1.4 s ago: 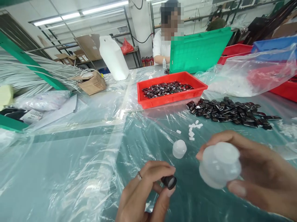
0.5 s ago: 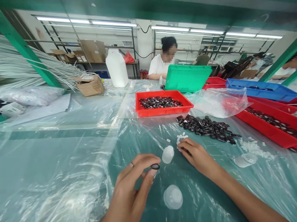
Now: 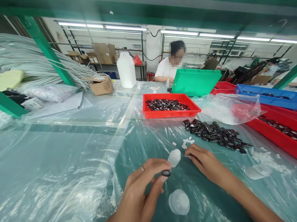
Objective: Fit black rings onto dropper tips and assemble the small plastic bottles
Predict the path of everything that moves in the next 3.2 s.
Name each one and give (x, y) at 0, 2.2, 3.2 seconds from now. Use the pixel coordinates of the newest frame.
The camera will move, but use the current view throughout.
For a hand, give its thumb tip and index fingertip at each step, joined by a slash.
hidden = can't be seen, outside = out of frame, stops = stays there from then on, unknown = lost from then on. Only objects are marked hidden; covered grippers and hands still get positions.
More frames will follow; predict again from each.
small black oval plastic part: (166, 173) (164, 168) (166, 185)
left hand: (161, 175)/(174, 168) (168, 177)/(171, 168) (168, 189)/(181, 190)
right hand: (184, 156)/(187, 157) (260, 155)/(262, 153) (184, 188)/(174, 187)

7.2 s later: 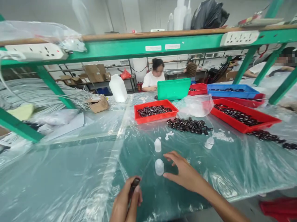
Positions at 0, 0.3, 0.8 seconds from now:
translucent plastic dropper bottle: (159, 167) (160, 153) (165, 147)
small black oval plastic part: hidden (139, 145) (149, 145)
right hand: (162, 170)/(162, 161) (155, 156)/(154, 148) (163, 148)/(157, 139)

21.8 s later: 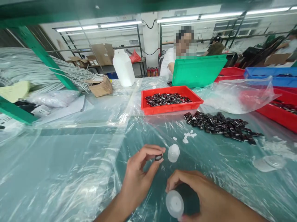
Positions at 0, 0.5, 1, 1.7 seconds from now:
right hand: (189, 216)/(172, 195) (186, 140)/(187, 138) (180, 144)/(182, 140) unknown

